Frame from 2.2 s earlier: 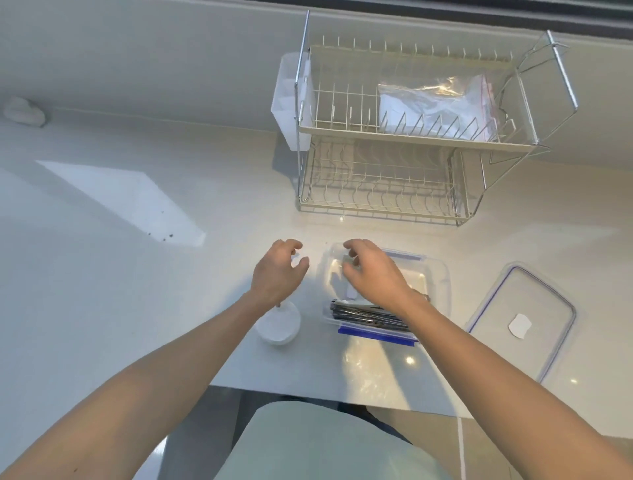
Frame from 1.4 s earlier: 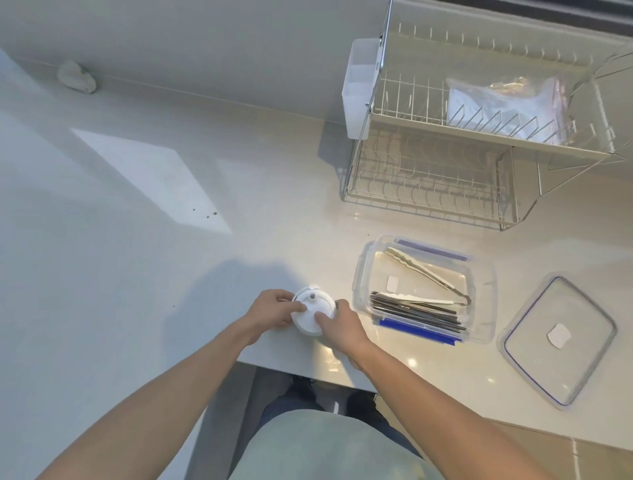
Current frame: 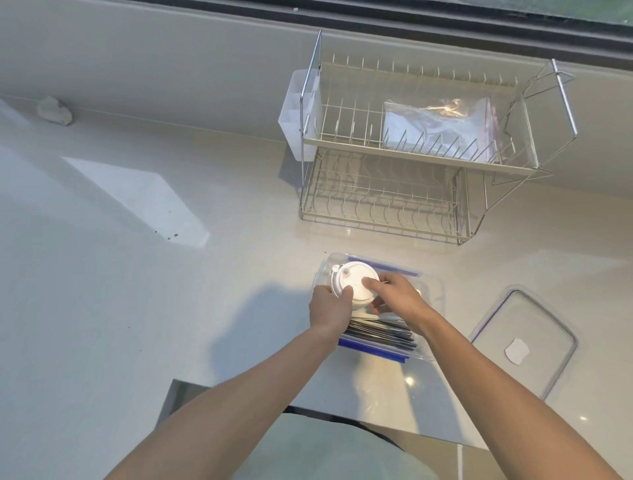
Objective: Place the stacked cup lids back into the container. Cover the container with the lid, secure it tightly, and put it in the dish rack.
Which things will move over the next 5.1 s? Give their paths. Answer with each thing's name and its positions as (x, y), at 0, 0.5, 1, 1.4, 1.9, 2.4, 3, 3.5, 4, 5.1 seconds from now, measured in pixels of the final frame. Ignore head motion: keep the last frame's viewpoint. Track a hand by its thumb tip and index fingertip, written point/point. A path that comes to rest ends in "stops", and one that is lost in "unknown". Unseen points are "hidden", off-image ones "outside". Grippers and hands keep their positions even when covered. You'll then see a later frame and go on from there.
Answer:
clear container lid with blue rim: (518, 350) (518, 350) (518, 350) (518, 350) (518, 350) (518, 350) (517, 373) (531, 333) (475, 270) (378, 297)
metal tongs: (406, 303) (406, 303) (406, 303) (406, 303) (374, 286) (388, 299) stops
left hand: (346, 286)/(337, 290) (343, 297)/(334, 295) (343, 292)/(331, 294) (351, 299)/(337, 294) (369, 282)/(367, 285) (524, 336)/(496, 310) (484, 363)/(478, 367) (536, 318)/(521, 325) (421, 251)/(413, 237) (328, 283)/(320, 282)
right hand: (364, 279)/(368, 283) (356, 282)/(360, 287) (360, 280)/(357, 290) (353, 285)/(357, 291) (375, 277)/(377, 288) (479, 372)/(509, 353) (493, 428)/(514, 413) (578, 402)/(576, 398) (542, 326)/(551, 330) (442, 315)/(451, 341)

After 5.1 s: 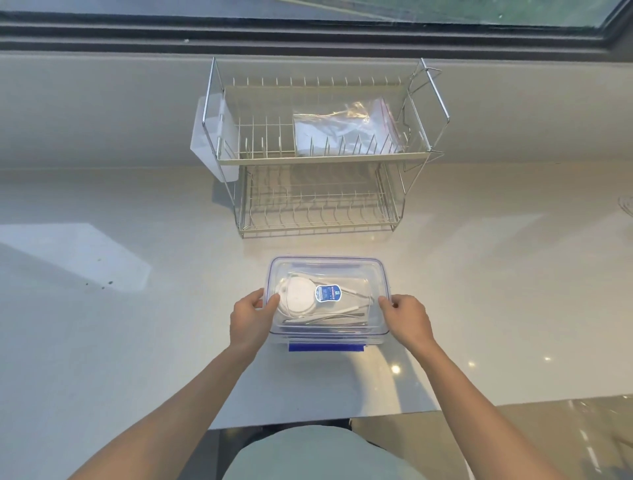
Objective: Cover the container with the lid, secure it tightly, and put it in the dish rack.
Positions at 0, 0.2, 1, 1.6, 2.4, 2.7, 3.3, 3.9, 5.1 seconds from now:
stack of white cup lids: (297, 295) (297, 295) (297, 295) (297, 295) (297, 295) (297, 295) (297, 295) (297, 295) (285, 195)
clear plastic container with blue clips: (327, 307) (327, 307) (327, 307) (327, 307) (327, 307) (327, 307) (327, 307) (327, 300) (315, 196)
clear container lid with blue rim: (327, 295) (327, 296) (328, 298) (328, 296) (329, 296) (329, 296) (329, 296) (328, 296) (315, 189)
metal tongs: (334, 300) (334, 300) (334, 300) (334, 300) (334, 300) (334, 300) (334, 300) (334, 300) (323, 195)
bundle of metal straws: (327, 321) (327, 321) (327, 321) (327, 321) (327, 321) (327, 321) (327, 321) (327, 321) (315, 216)
left hand: (275, 294)/(269, 295) (274, 298)/(276, 300) (275, 286)/(273, 296) (275, 284)/(261, 283) (337, 263)/(316, 251) (336, 265)/(316, 263) (329, 259)/(327, 251) (299, 282)/(267, 252) (268, 209)/(254, 200)
right hand: (385, 298)/(396, 319) (386, 295)/(389, 312) (386, 288)/(386, 309) (390, 288)/(377, 308) (369, 323)/(353, 336) (351, 323)/(347, 331) (336, 326)/(339, 335) (367, 307)/(397, 292) (360, 204)/(371, 190)

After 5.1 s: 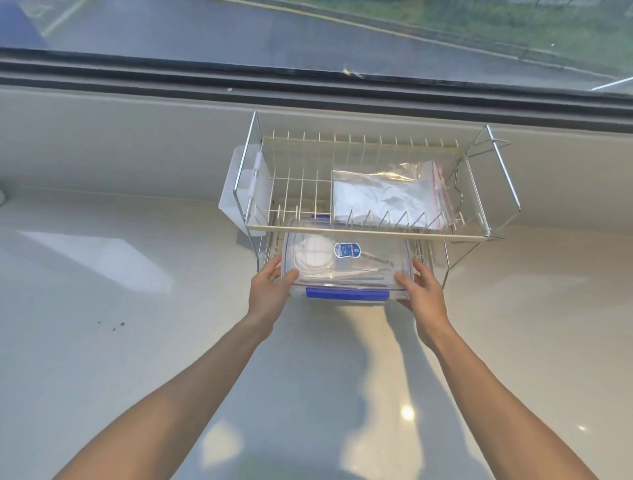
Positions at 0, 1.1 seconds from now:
stack of white cup lids: (314, 253) (319, 240)
clear container lid with blue rim: (347, 253) (352, 240)
metal tongs: (356, 260) (361, 248)
bundle of metal straws: (343, 277) (348, 260)
left hand: (294, 271)/(279, 256) (311, 279)/(284, 250)
right hand: (397, 275)/(410, 257) (377, 290)/(399, 254)

